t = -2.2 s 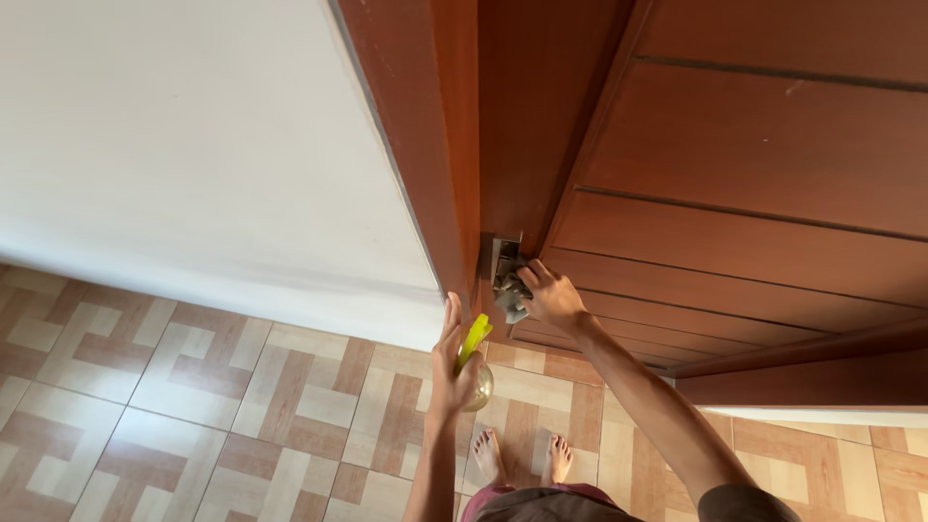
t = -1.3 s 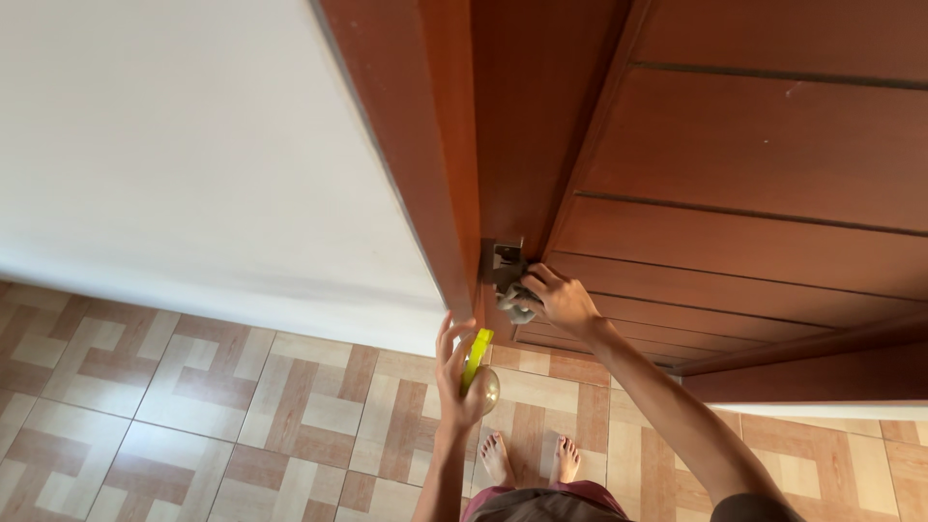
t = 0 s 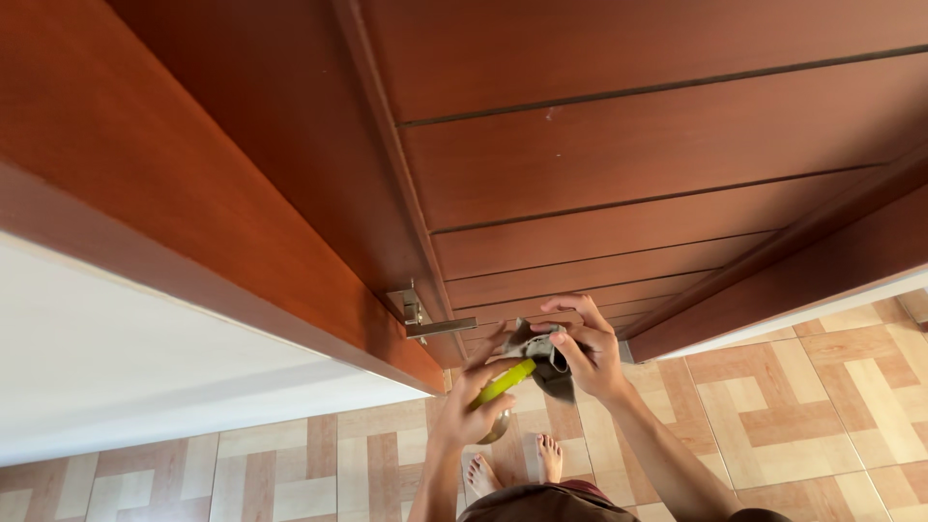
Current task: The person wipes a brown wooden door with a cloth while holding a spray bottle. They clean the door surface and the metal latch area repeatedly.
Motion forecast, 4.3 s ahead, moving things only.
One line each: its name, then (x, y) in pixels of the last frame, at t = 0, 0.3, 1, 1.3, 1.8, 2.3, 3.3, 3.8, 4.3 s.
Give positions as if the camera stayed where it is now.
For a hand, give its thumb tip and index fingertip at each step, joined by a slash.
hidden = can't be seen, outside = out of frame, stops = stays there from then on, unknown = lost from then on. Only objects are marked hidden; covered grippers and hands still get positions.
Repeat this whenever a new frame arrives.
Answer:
spray bottle with yellow-green nozzle: (496, 402) (520, 396) (549, 387) (556, 383) (552, 398) (544, 386) (504, 343) (492, 348) (497, 351)
grey cleaning cloth: (545, 360) (578, 345) (587, 339) (570, 337) (648, 307) (662, 286) (673, 201) (576, 258) (680, 196)
left hand: (511, 401)/(527, 364) (531, 397)/(546, 352) (555, 394)/(557, 328) (556, 384)/(544, 319) (559, 391)/(551, 346) (542, 379)/(548, 340) (498, 344)/(508, 299) (492, 344)/(501, 307) (496, 345)/(509, 311)
right hand: (554, 332)/(550, 345) (570, 325)/(595, 330) (625, 364)/(592, 333) (600, 358)/(591, 348) (729, 288)/(659, 255) (630, 323)/(667, 256) (602, 238)/(627, 209) (531, 294)/(544, 254) (613, 206)/(666, 172)

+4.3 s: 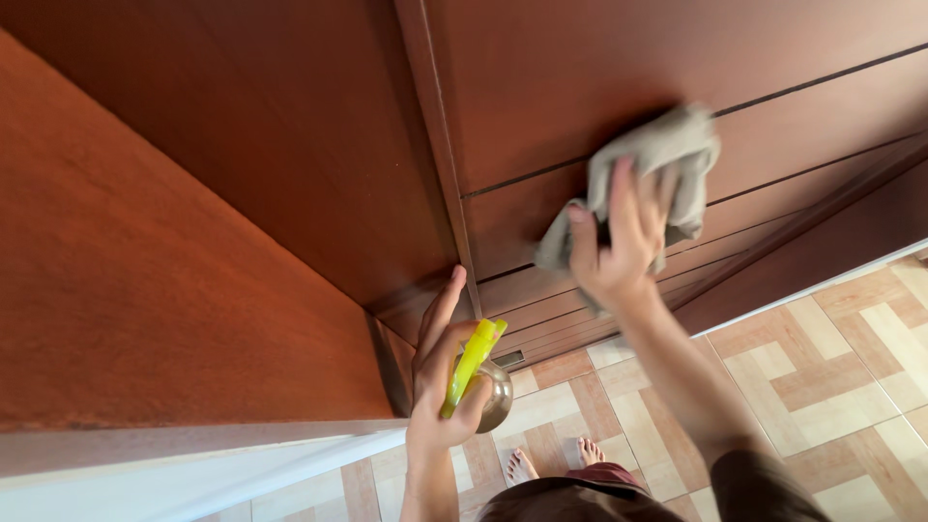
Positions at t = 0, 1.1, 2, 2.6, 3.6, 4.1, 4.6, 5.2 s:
spray bottle with yellow-green nozzle: (480, 381) (485, 384) (484, 388) (467, 399) (507, 381) (527, 378) (565, 364) (568, 387)
grey cleaning cloth: (642, 186) (558, 221) (624, 228) (506, 265) (565, 241) (710, 153) (593, 254) (631, 189)
left hand: (478, 375)/(486, 335) (489, 375)/(498, 339) (485, 385)/(499, 347) (466, 401)/(476, 360) (507, 381)/(520, 343) (527, 377)/(536, 342) (563, 361)/(582, 317) (567, 389)/(589, 350)
right hand: (577, 208)/(623, 163) (552, 237)/(566, 200) (583, 228)/(629, 187) (464, 299)/(460, 277) (517, 265)/(523, 245) (656, 179)/(729, 112) (548, 282)/(557, 267) (573, 216)/(595, 164)

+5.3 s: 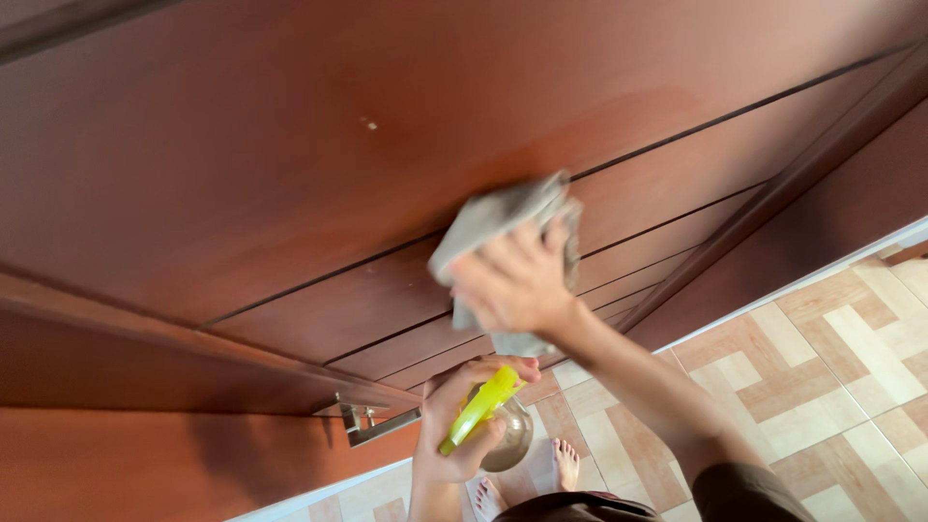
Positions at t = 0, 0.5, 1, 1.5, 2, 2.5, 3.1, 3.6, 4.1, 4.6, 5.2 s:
spray bottle with yellow-green nozzle: (492, 421) (487, 411) (441, 432) (380, 475) (371, 455) (432, 421) (434, 421) (437, 398) (474, 395) (451, 387) (421, 374)
grey cleaning cloth: (509, 249) (612, 233) (537, 180) (329, 226) (398, 248) (519, 277) (499, 124) (501, 259) (523, 263) (546, 180) (534, 268)
left hand: (492, 422)/(511, 379) (490, 406)/(502, 367) (447, 428)/(453, 379) (381, 476)/(386, 418) (374, 459)/(381, 406) (437, 420)/(447, 382) (439, 416)/(446, 377) (441, 391)/(443, 342) (477, 383)/(501, 342) (460, 383)/(467, 342) (429, 367)/(440, 331)
right hand: (464, 287)/(460, 260) (575, 243)/(600, 215) (475, 227)/(471, 175) (309, 282)/(250, 257) (344, 287)/(331, 259) (484, 299)/(506, 264) (435, 187)/(479, 92) (459, 289)/(475, 256) (483, 288)/(509, 256) (475, 222)/(518, 154) (488, 291)/(513, 266)

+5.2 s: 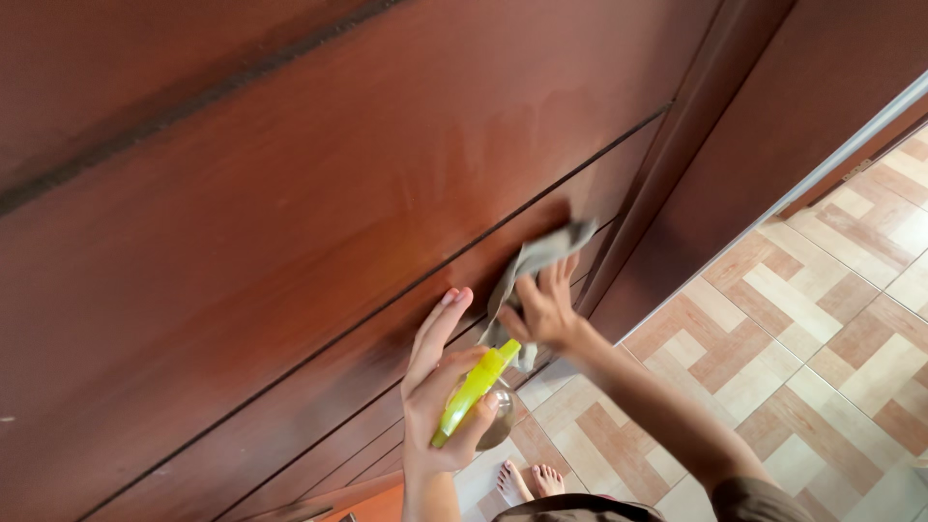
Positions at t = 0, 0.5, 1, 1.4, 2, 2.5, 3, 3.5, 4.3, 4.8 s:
spray bottle with yellow-green nozzle: (481, 405) (464, 399) (459, 401) (448, 406) (453, 418) (467, 408) (512, 396) (520, 396) (520, 407) (539, 393)
grey cleaning cloth: (534, 276) (540, 234) (526, 254) (555, 200) (512, 243) (542, 264) (567, 182) (565, 245) (612, 159) (579, 230)
left hand: (488, 395)/(487, 357) (470, 394)/(470, 351) (465, 394)/(467, 355) (457, 399)/(466, 359) (460, 410)/(464, 371) (474, 405)/(469, 370) (511, 399)/(506, 359) (522, 393)/(511, 356) (521, 401)/(516, 362) (543, 387)/(535, 350)
right hand: (496, 309)/(513, 279) (492, 270)/(515, 218) (485, 289)/(499, 244) (525, 217)/(568, 152) (464, 287)/(476, 236) (517, 281)/(551, 235) (499, 244)/(550, 162) (518, 276)/(556, 222) (556, 202)/(621, 126) (529, 279)/(560, 228)

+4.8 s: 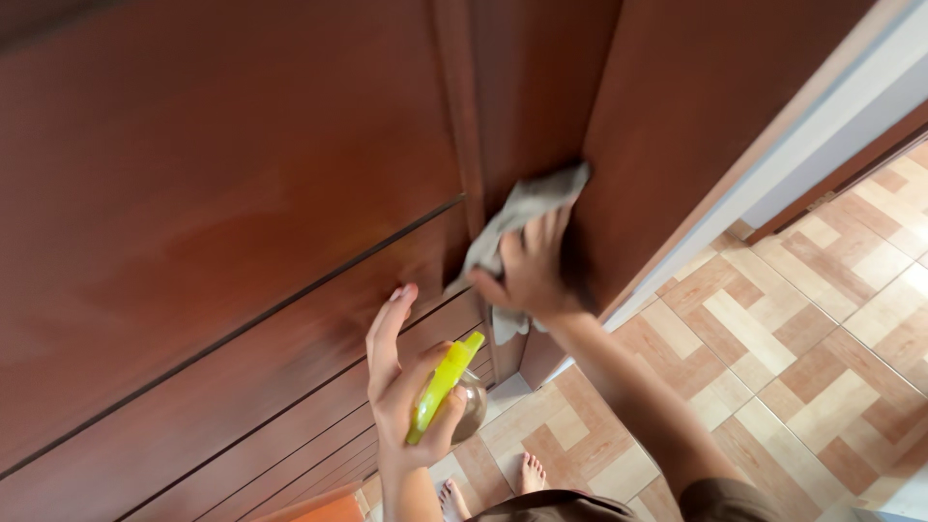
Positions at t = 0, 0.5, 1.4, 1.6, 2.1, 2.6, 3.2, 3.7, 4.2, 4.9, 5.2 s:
grey cleaning cloth: (522, 229) (511, 274) (510, 195) (513, 254) (514, 278) (538, 128) (521, 297) (525, 290) (547, 206) (523, 323) (528, 331)
left hand: (455, 390)/(452, 351) (443, 376)/(446, 329) (440, 377)/(441, 337) (438, 380)/(442, 340) (446, 380)/(451, 338) (446, 385)/(455, 338) (445, 384)/(451, 340) (456, 382)/(458, 341) (457, 388)/(463, 347) (454, 387)/(456, 349) (451, 391)/(453, 352)
right hand: (469, 276)/(504, 226) (471, 323)/(499, 275) (445, 252)/(498, 178) (464, 297)/(504, 245) (477, 312)/(502, 264) (433, 196)/(500, 90) (474, 326)/(494, 292) (487, 321)/(503, 290) (481, 248)/(516, 194) (504, 350)/(518, 321) (503, 354)/(528, 329)

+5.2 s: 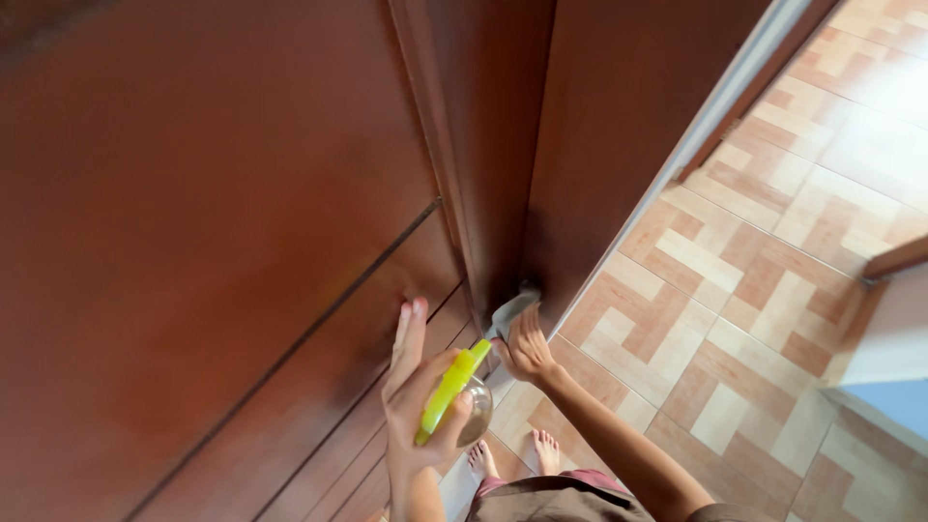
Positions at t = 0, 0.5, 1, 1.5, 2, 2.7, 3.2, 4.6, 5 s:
spray bottle with yellow-green nozzle: (458, 400) (452, 411) (458, 406) (454, 409) (446, 402) (445, 397) (440, 401) (510, 378) (507, 389)
grey cleaning cloth: (513, 312) (623, 177) (539, 302) (553, 290) (593, 126) (529, 298) (549, 304) (536, 329) (531, 296)
left hand: (461, 395)/(454, 356) (451, 405)/(460, 362) (465, 395)/(464, 356) (456, 392)/(474, 360) (450, 391)/(464, 353) (444, 383)/(459, 348) (446, 386)/(456, 349) (511, 369)/(515, 331) (507, 381)/(504, 343)
right hand: (494, 341)/(512, 310) (519, 224)/(609, 185) (510, 316)/(527, 292) (498, 306)/(540, 280) (513, 190)/(535, 91) (499, 314)/(513, 287) (520, 317)/(544, 292) (514, 354)/(513, 328) (522, 310)/(532, 286)

